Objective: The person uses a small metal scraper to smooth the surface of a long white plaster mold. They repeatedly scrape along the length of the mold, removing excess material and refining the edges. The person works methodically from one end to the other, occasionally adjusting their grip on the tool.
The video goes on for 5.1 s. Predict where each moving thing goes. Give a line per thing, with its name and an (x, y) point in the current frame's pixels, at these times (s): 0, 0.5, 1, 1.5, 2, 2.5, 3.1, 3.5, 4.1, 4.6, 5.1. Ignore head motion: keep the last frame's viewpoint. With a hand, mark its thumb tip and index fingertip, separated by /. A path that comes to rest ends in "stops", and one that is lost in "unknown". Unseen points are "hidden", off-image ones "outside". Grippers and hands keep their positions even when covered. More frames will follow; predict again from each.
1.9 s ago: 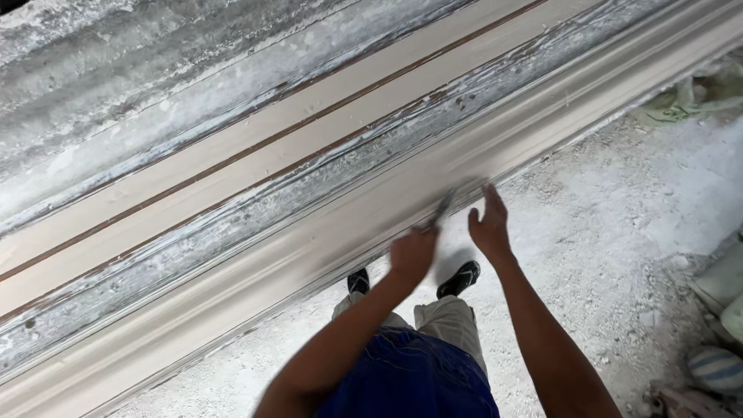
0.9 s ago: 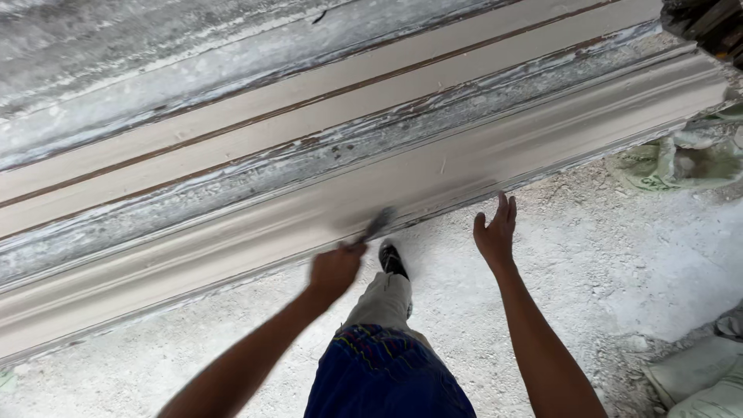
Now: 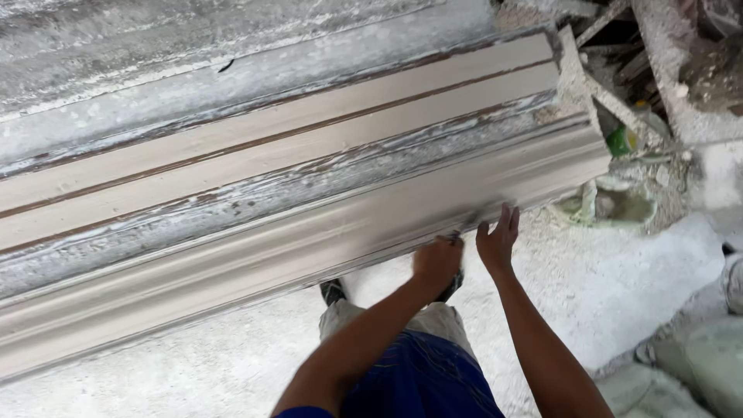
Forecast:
small metal scraper with purple handle: (456, 235) (395, 249) (471, 227) (526, 209) (575, 200) (563, 205) (569, 182) (587, 223) (568, 230) (407, 350) outside
left hand: (452, 251)/(447, 252) (391, 268)/(393, 259) (471, 244)/(472, 236) (531, 225)/(528, 220) (566, 217)/(556, 220) (568, 217)/(566, 214) (562, 193)/(559, 196) (577, 222)/(573, 223) (562, 248)/(564, 240) (420, 362)/(402, 357) outside
right hand: (484, 225)/(505, 205) (574, 208)/(584, 194) (579, 189)/(556, 189) (578, 197)/(551, 200) (579, 203)/(546, 201) (577, 228)/(567, 225) (579, 224)/(564, 225) (586, 224)/(569, 222) (597, 227)/(589, 234) (515, 287)/(501, 279) (318, 392)/(317, 375)

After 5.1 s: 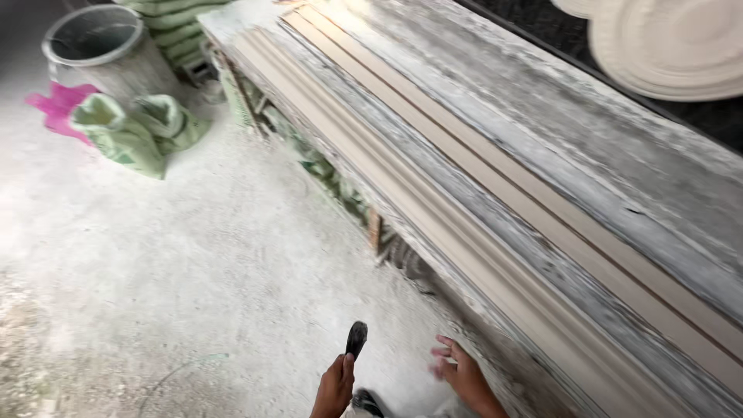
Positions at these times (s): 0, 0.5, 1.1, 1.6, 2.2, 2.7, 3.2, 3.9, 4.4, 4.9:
small metal scraper with purple handle: (353, 347) (309, 174) outside outside outside outside outside outside outside (302, 8)
left hand: (349, 353)/(350, 365) (312, 177)/(315, 193) outside outside outside outside outside outside outside (291, 7)/(296, 10)
right hand: (435, 354)/(435, 349) (309, 189)/(315, 171) (265, 3)/outside outside outside outside outside outside (290, 24)/(294, 28) (314, 58)/(331, 75)

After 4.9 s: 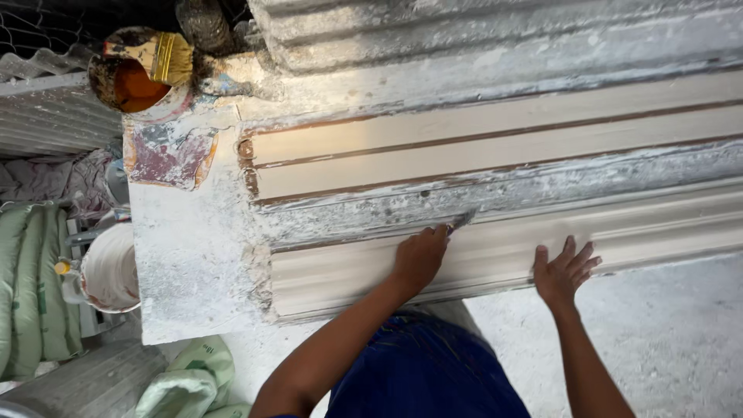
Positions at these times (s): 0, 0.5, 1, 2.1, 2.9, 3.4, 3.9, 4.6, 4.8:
small metal scraper with purple handle: (450, 228) (429, 233) (355, 249) (378, 232) (438, 218) (601, 205) (532, 223) (561, 220) (638, 211)
left hand: (438, 244)/(437, 236) (411, 248)/(422, 237) (336, 270)/(360, 254) (364, 242)/(364, 236) (426, 230)/(434, 210) (581, 230)/(594, 195) (518, 237)/(547, 226) (540, 237)/(567, 222) (621, 217)/(632, 205)
right hand: (538, 253)/(572, 242) (537, 247)/(569, 235) (536, 252)/(568, 238) (534, 253)/(566, 243) (539, 252)/(574, 240) (525, 272)/(554, 247) (684, 240)/(722, 210) (671, 241)/(707, 214) (677, 245)/(712, 214)

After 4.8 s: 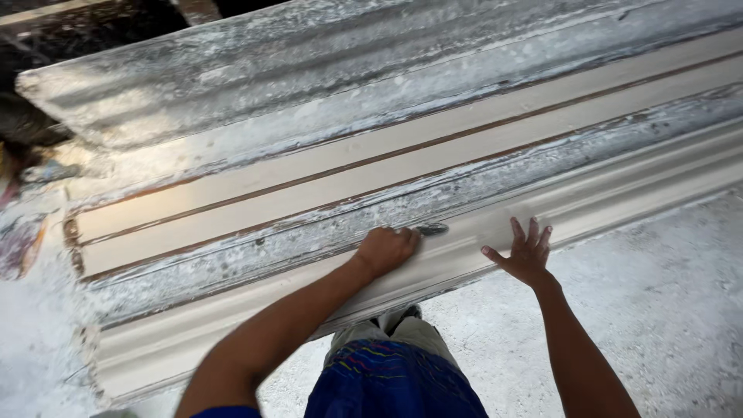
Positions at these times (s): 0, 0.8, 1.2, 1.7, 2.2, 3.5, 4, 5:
small metal scraper with purple handle: (418, 231) (365, 246) (335, 255) (379, 238) (424, 228) (402, 216) (415, 205) (458, 210)
left hand: (405, 240)/(412, 227) (346, 260)/(358, 249) (308, 270)/(337, 252) (361, 248)/(372, 233) (393, 245)/(406, 232) (397, 218)/(400, 209) (414, 209)/(413, 206) (452, 223)/(466, 201)
right hand: (485, 251)/(517, 215) (491, 252)/(523, 217) (490, 251)/(520, 217) (493, 251)/(526, 217) (491, 250)/(523, 218) (497, 240)/(532, 209) stops

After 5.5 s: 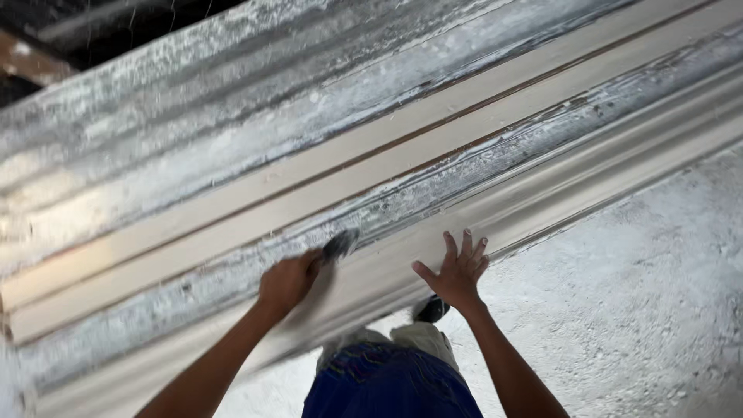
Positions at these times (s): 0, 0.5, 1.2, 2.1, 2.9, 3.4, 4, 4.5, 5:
small metal scraper with purple handle: (329, 252) (385, 228) (368, 258) (472, 192) (534, 180) (436, 214) (464, 203) (624, 119) (471, 193)
left hand: (321, 260)/(322, 249) (369, 246)/(374, 225) (337, 283)/(365, 257) (465, 202)/(460, 207) (514, 201)/(524, 189) (441, 221)/(431, 208) (464, 219)/(453, 200) (611, 137)/(606, 123) (473, 200)/(458, 195)
right hand: (416, 267)/(450, 231) (495, 229)/(512, 200) (500, 241)/(529, 203) (506, 241)/(535, 203) (597, 197)/(622, 153) (602, 194)/(627, 152) (607, 195)/(631, 153) (619, 185)/(640, 144) (663, 156)/(683, 117)

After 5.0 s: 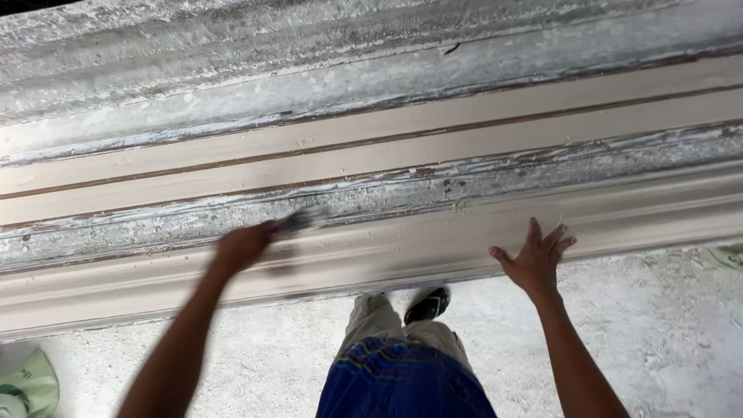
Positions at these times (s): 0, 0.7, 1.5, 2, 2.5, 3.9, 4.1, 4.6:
small metal scraper with purple handle: (284, 225) (381, 238) (462, 224) (482, 212) (574, 199) (667, 188) (704, 182) (618, 202)
left hand: (275, 233)/(276, 223) (360, 248)/(378, 237) (435, 236)/(443, 228) (475, 219)/(482, 210) (553, 213)/(541, 207) (653, 212)/(662, 184) (689, 203)/(696, 183) (617, 212)/(607, 203)
right hand: (490, 254)/(534, 221) (498, 261)/(551, 232) (506, 260)/(559, 239) (611, 240)/(646, 212) (597, 253)/(627, 215) (606, 257)/(638, 223) (645, 249)/(667, 220) (731, 231)/outside

